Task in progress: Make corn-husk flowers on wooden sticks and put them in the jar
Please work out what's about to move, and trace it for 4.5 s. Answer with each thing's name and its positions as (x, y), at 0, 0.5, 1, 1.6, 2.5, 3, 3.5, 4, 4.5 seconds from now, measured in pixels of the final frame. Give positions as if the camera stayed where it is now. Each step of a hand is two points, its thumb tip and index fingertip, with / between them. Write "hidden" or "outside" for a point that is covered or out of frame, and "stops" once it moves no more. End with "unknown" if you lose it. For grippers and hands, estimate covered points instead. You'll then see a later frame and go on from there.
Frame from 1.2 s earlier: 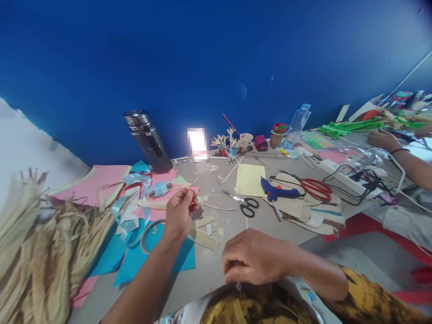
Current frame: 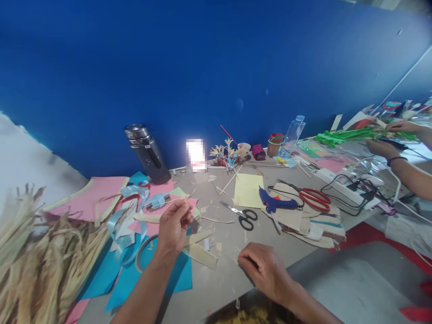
thin wooden stick: (190, 197) (183, 197) (164, 205) (172, 206) (170, 204) (164, 203) (189, 205) (192, 209) (201, 210)
corn-husk petal piece: hidden hidden hidden hidden hidden hidden (238, 202) (238, 198) (224, 197)
left hand: (192, 204)/(187, 208) (185, 201)/(179, 207) (166, 203)/(160, 211) (176, 204)/(173, 213) (180, 207)/(175, 212) (176, 204)/(171, 208) (195, 208)/(191, 214) (198, 213)/(195, 219) (207, 213)/(203, 219)
right hand: (241, 258)/(242, 267) (247, 253)/(251, 265) (247, 248)/(251, 260) (263, 236)/(265, 250) (239, 243)/(239, 249) (236, 233)/(236, 240) (245, 197)/(244, 197) (240, 196)/(240, 194) (226, 192)/(228, 191)

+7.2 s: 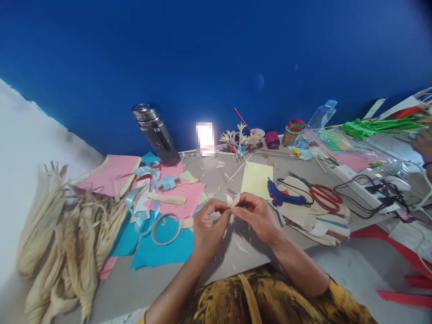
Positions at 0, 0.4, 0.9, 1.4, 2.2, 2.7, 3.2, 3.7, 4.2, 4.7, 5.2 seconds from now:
thin wooden stick: (229, 208) (227, 206) (234, 209) (236, 208) (250, 201) (256, 200) (255, 199) (256, 199) (255, 199) (251, 199) (249, 201)
corn-husk petal piece: (232, 201) (227, 198) (237, 203) (233, 199) (247, 190) (256, 189) (256, 189) (256, 189) (256, 189) (249, 188) (247, 189)
blue hot glue gun: (280, 196) (280, 196) (280, 196) (282, 194) (303, 205) (297, 216) (293, 213) (296, 215) (295, 215) (287, 201) (283, 205)
left hand: (229, 209)/(230, 213) (229, 206)/(226, 207) (236, 208)/(235, 211) (233, 206)/(231, 207) (252, 199)/(244, 201) (262, 198)/(255, 200) (262, 197)/(255, 199) (261, 198)/(254, 198) (260, 198)/(253, 199) (252, 197)/(245, 198) (248, 199)/(243, 200)
right hand: (231, 209)/(235, 210) (233, 207)/(233, 207) (248, 208)/(245, 208) (291, 198)/(286, 193) (303, 216)/(291, 201) (297, 224)/(285, 214) (295, 221)/(284, 214) (294, 220)/(286, 216) (297, 221)/(287, 218) (294, 208)/(288, 200) (284, 201)/(277, 195)

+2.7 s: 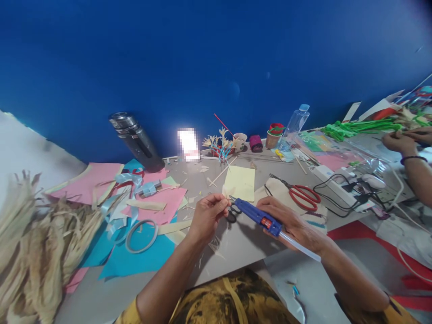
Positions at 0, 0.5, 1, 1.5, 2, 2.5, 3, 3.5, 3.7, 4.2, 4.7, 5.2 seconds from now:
thin wooden stick: (226, 203) (226, 203) (227, 203) (227, 203) (222, 203) (218, 205) (213, 208) (213, 205) (214, 204) (212, 206) (210, 211) (207, 209)
corn-husk petal piece: (227, 193) (227, 192) (228, 192) (228, 192) (220, 191) (217, 193) (216, 198) (216, 197) (217, 196) (216, 197) (213, 202) (208, 201)
blue hot glue gun: (259, 217) (256, 215) (257, 216) (257, 217) (261, 203) (251, 206) (239, 210) stops
left hand: (231, 201)/(226, 204) (232, 200)/(228, 202) (231, 201)/(227, 202) (231, 202)/(226, 202) (221, 200)/(217, 202) (217, 202)/(213, 204) (214, 205)/(211, 207) (214, 206)/(210, 208) (214, 204)/(212, 208) (209, 204)/(211, 211) (212, 212)/(213, 214) (205, 206)/(206, 210)
right hand: (265, 226)/(254, 216) (264, 223)/(254, 216) (263, 222)/(256, 218) (266, 223)/(257, 220) (271, 211)/(266, 203) (258, 204)/(252, 197) (215, 207)/(216, 207) (213, 206)/(216, 207) (213, 203)/(217, 207) (215, 205)/(216, 209) (214, 210)/(216, 215) (211, 212)/(208, 217)

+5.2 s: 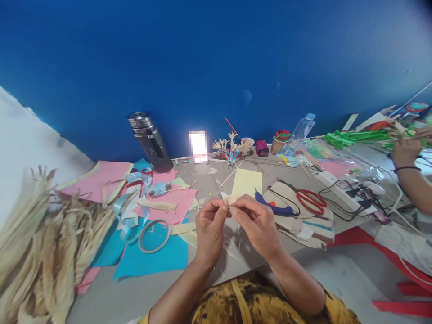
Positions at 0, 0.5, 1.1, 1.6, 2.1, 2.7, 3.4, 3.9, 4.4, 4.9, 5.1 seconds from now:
corn-husk petal piece: (228, 200) (225, 202) (220, 197) (218, 198) (222, 195) (220, 197) (223, 201) stops
left hand: (226, 205)/(225, 209) (223, 204)/(223, 207) (225, 205)/(225, 207) (224, 206)/(223, 209) (225, 205)/(225, 212) (224, 205)/(221, 212) (225, 210)/(222, 212) (232, 213)/(233, 216) stops
right hand: (233, 210)/(230, 215) (231, 211)/(226, 214) (226, 213)/(226, 216) (225, 211)/(226, 217) (225, 208)/(228, 216) (225, 212)/(227, 219) (229, 211)/(228, 213) (235, 204)/(236, 212) (232, 210)/(232, 214) stops

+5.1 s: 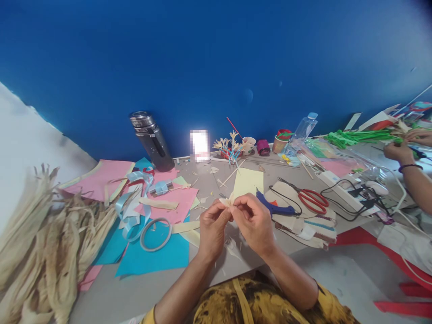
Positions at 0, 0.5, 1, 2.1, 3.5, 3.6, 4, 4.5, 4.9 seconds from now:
thin wooden stick: (229, 210) (230, 212) (232, 213) (235, 219) (228, 215) stops
left hand: (232, 209)/(232, 215) (232, 211)/(229, 216) (234, 214)/(232, 220) (234, 215)/(233, 222) (229, 210)/(229, 216) (229, 209)/(229, 215) (228, 212)/(222, 221) (230, 211)/(228, 217) (232, 211)/(229, 216)
right hand: (234, 209)/(235, 211) (238, 205)/(239, 194) (234, 207)/(236, 212) (237, 210)/(241, 216) (231, 217)/(232, 226) stops

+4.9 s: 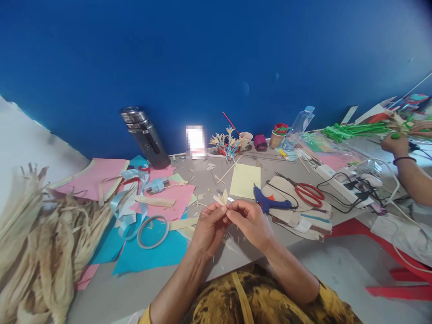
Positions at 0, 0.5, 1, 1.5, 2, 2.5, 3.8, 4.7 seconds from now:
thin wooden stick: (225, 211) (225, 206) (227, 207) (231, 206) (234, 206) (234, 206) (232, 206) (230, 206)
corn-husk petal piece: (222, 198) (221, 195) (223, 195) (228, 195) (232, 196) (232, 196) (230, 196) (226, 195)
blue hot glue gun: (267, 202) (265, 203) (265, 203) (270, 212) (263, 221) (262, 222) (262, 223) (266, 208)
left hand: (228, 207)/(225, 212) (227, 204)/(225, 206) (228, 204)/(226, 207) (233, 203)/(229, 207) (236, 204)/(232, 207) (236, 205)/(231, 206) (234, 204)/(229, 208) (231, 202)/(227, 208)
right hand: (227, 213)/(227, 220) (274, 210)/(267, 199) (275, 208)/(267, 199) (281, 219)/(268, 207) (276, 227)/(261, 217) (274, 227)/(262, 218) (274, 226)/(263, 219) (277, 213)/(270, 204)

